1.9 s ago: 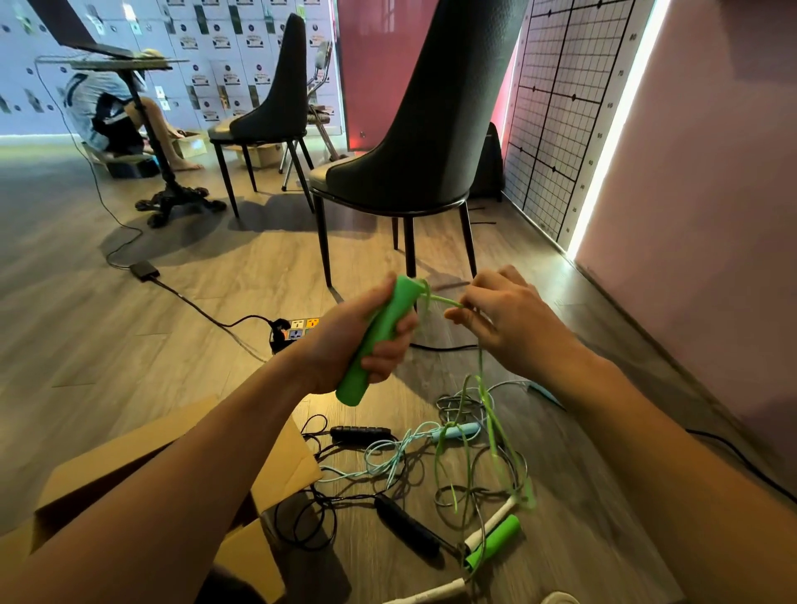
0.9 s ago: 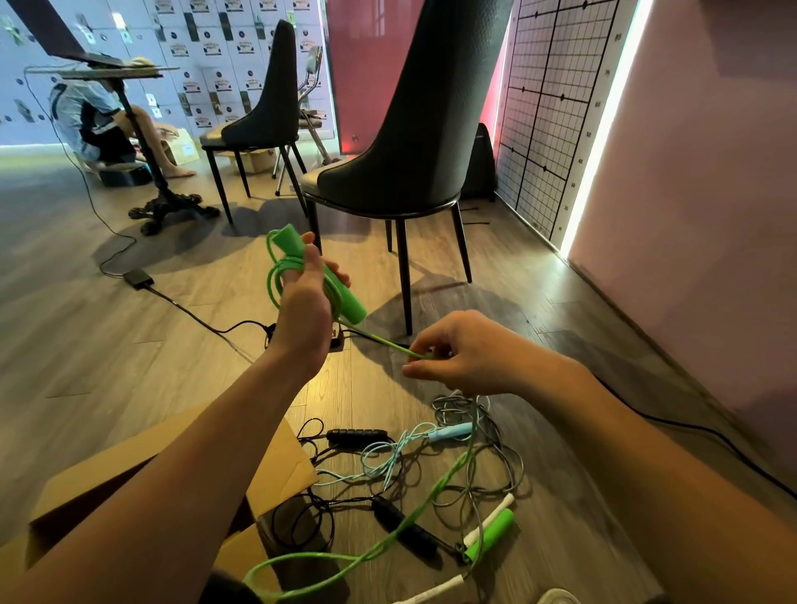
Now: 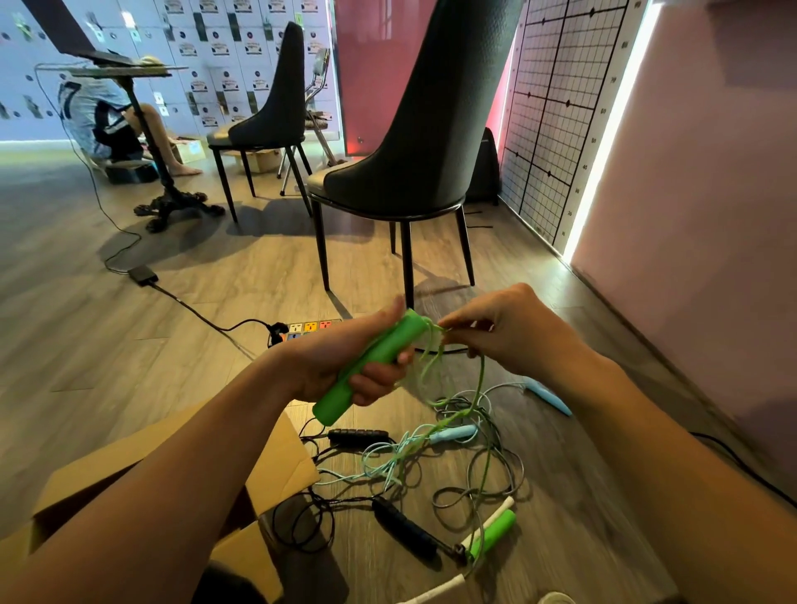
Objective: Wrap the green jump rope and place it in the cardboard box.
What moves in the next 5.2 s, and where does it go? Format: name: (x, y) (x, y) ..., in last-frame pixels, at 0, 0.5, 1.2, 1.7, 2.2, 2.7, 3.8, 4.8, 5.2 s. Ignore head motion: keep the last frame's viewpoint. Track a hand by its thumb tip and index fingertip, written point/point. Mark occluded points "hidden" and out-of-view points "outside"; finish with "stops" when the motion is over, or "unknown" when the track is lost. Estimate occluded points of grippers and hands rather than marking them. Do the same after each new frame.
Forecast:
green jump rope: (380, 359) (320, 296) (257, 299) (305, 270) (379, 328) (333, 270) (379, 354) (339, 363) (319, 326)
left hand: (406, 301)/(403, 364) (270, 242)/(306, 258) (179, 279)/(233, 266) (328, 271)/(350, 287) (384, 273)/(402, 319) (282, 245)/(316, 237) (401, 299)/(397, 372) (361, 323)/(345, 374) (317, 268)/(329, 314)
right hand: (444, 338)/(436, 323) (467, 310)/(469, 339) (454, 319)/(465, 339) (434, 311)/(434, 318) (447, 287)/(468, 317) (400, 344)/(417, 370) (443, 324)/(459, 317) (552, 256)/(562, 316) (496, 296)/(504, 315)

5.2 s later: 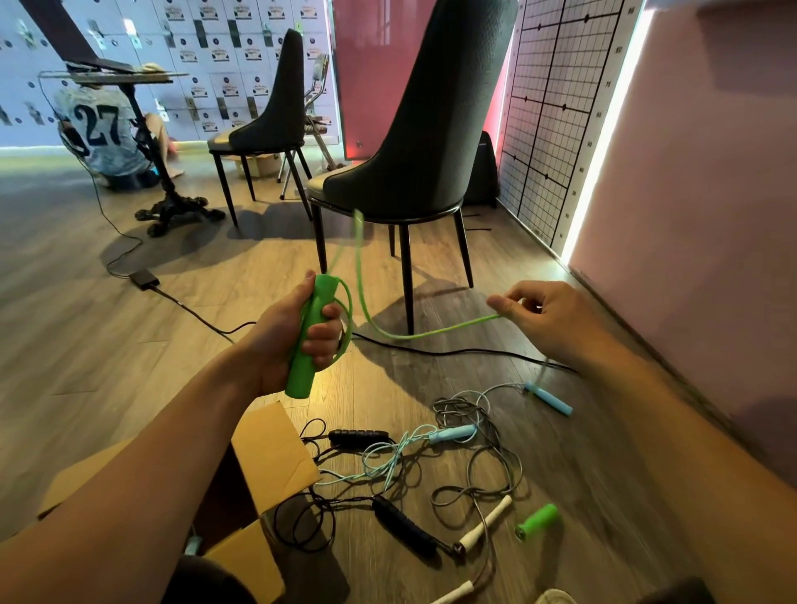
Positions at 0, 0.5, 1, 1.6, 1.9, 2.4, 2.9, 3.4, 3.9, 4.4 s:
green jump rope: (319, 326) (341, 329) (346, 350) (346, 315) (306, 295) (356, 355) (356, 316) (306, 288) (379, 356) (344, 288)
left hand: (318, 270)/(329, 314) (350, 279)/(358, 329) (367, 298)/(360, 349) (349, 262)/(357, 289) (279, 271)/(297, 269) (369, 320)/(380, 355) (346, 277)/(366, 292) (271, 265)/(301, 261) (394, 314)/(413, 358) (332, 252)/(354, 252)
right hand: (491, 296)/(499, 315) (439, 303)/(417, 340) (484, 298)/(504, 316) (392, 336)/(378, 346) (380, 366)/(370, 382) (405, 307)/(402, 314) (414, 305)/(418, 331) (395, 354)/(400, 370) (417, 317)/(441, 309) (420, 315)/(421, 337)

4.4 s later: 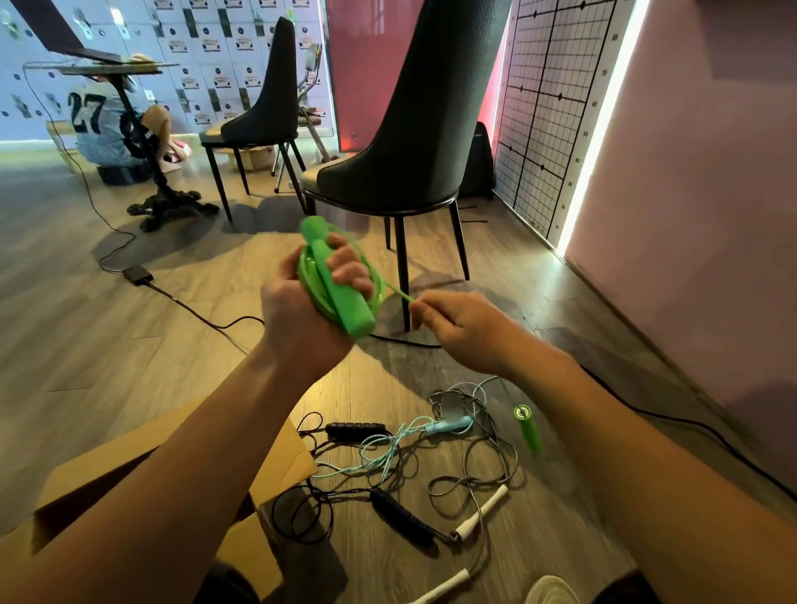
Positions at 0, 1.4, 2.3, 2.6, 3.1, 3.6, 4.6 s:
green jump rope: (336, 279) (358, 297) (315, 296) (326, 289) (263, 311) (186, 383) (210, 506)
left hand: (324, 243)/(346, 242) (342, 241)/(365, 272) (294, 235)/(302, 257) (299, 248)/(307, 280) (246, 270)/(251, 308) (171, 351)/(174, 381) (201, 495)/(187, 501)
right hand: (414, 306)/(415, 328) (403, 302)/(419, 342) (373, 359)/(348, 328) (354, 298)/(338, 304) (274, 307)/(277, 320) (182, 368)/(198, 345) (213, 494)/(219, 480)

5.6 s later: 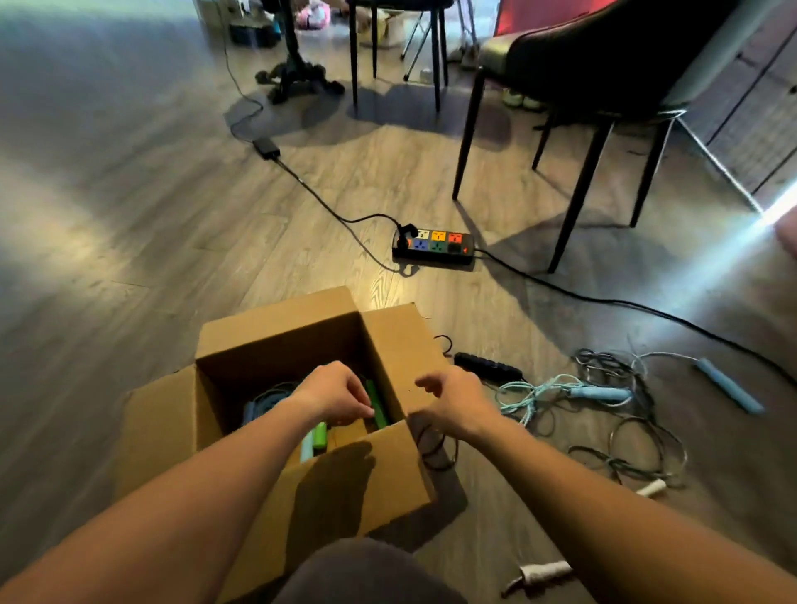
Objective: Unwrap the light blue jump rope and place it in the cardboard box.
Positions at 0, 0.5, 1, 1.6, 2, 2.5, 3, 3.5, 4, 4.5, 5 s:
light blue jump rope: (573, 391) (573, 391) (573, 391) (628, 372) (769, 318) (667, 365) (792, 276) (707, 210) (554, 172) (678, 242) (651, 174)
gray jump rope with white handles: (629, 458) (629, 458) (629, 458) (629, 458) (689, 531) (691, 506) stops
left hand: (375, 412)/(372, 409) (575, 454)/(569, 450) (552, 425)/(557, 396) (692, 334)/(704, 343) outside (656, 198)/(667, 194) outside outside (650, 135)/(655, 168) outside outside
right hand: (422, 412)/(416, 382) (640, 480)/(617, 468) (600, 477)/(587, 460) (657, 383)/(660, 366) outside outside outside outside outside/(796, 320) outside (761, 342)/(741, 350)

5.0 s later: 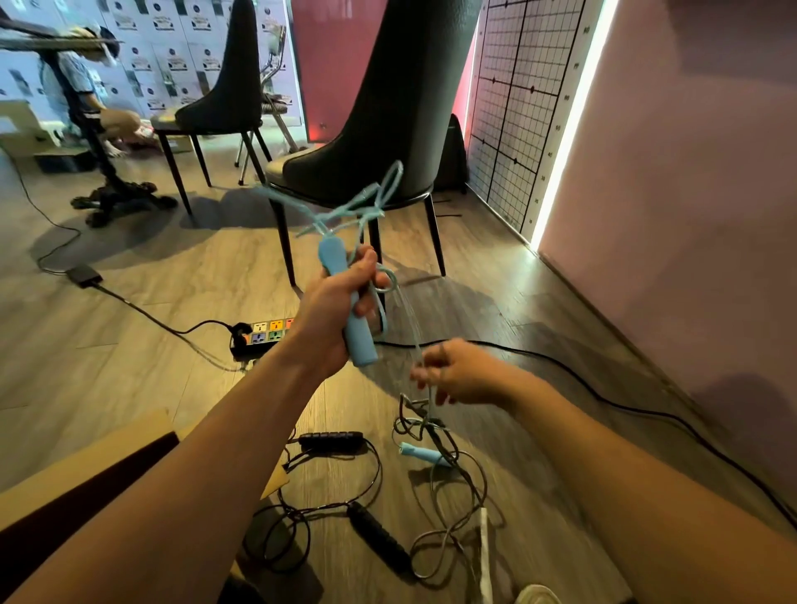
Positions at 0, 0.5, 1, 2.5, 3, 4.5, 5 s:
light blue jump rope: (349, 268) (320, 292) (402, 313) (327, 266) (342, 262) (393, 314) (402, 315)
gray jump rope with white handles: (458, 501) (423, 480) (423, 484) (373, 499) (392, 491) stops
left hand: (374, 254)/(373, 258) (343, 278)/(341, 280) (439, 337)/(422, 342) (327, 231)/(332, 242) (343, 229)/(351, 241) (355, 334)/(372, 316) (377, 294)/(385, 318)
right hand: (418, 378)/(414, 386) (446, 281)/(445, 302) (466, 236)/(446, 255) (399, 413)/(418, 378) (385, 370)/(386, 393) (528, 352)/(485, 315) (548, 356)/(560, 344)

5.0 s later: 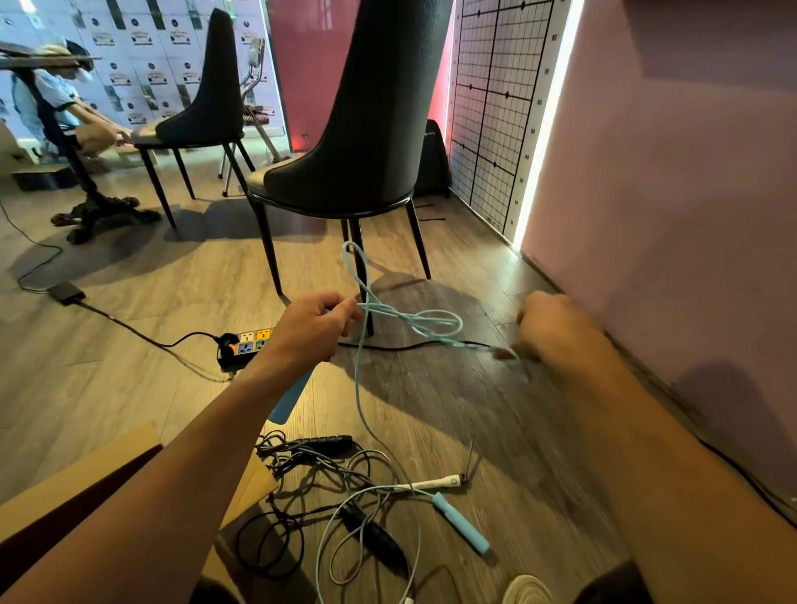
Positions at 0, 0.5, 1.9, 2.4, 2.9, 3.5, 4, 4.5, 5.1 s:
light blue jump rope: (380, 318) (384, 340) (381, 330) (375, 321) (386, 328) (371, 342) (384, 345) (357, 324) (350, 370)
left hand: (352, 298)/(360, 321) (370, 316)/(379, 333) (364, 328)/(372, 338) (366, 315)/(370, 342) (370, 325)/(381, 336) (337, 315)/(343, 340) (357, 317)/(364, 342) (297, 312)/(304, 336) (319, 303)/(333, 320)
right hand: (518, 350)/(530, 339) (394, 298)/(388, 301) (400, 330)/(399, 308) (468, 269)/(459, 279) (393, 300)/(386, 331) (477, 295)/(486, 324) (419, 343)/(413, 283) (459, 292)/(469, 311) (471, 354)/(494, 290)

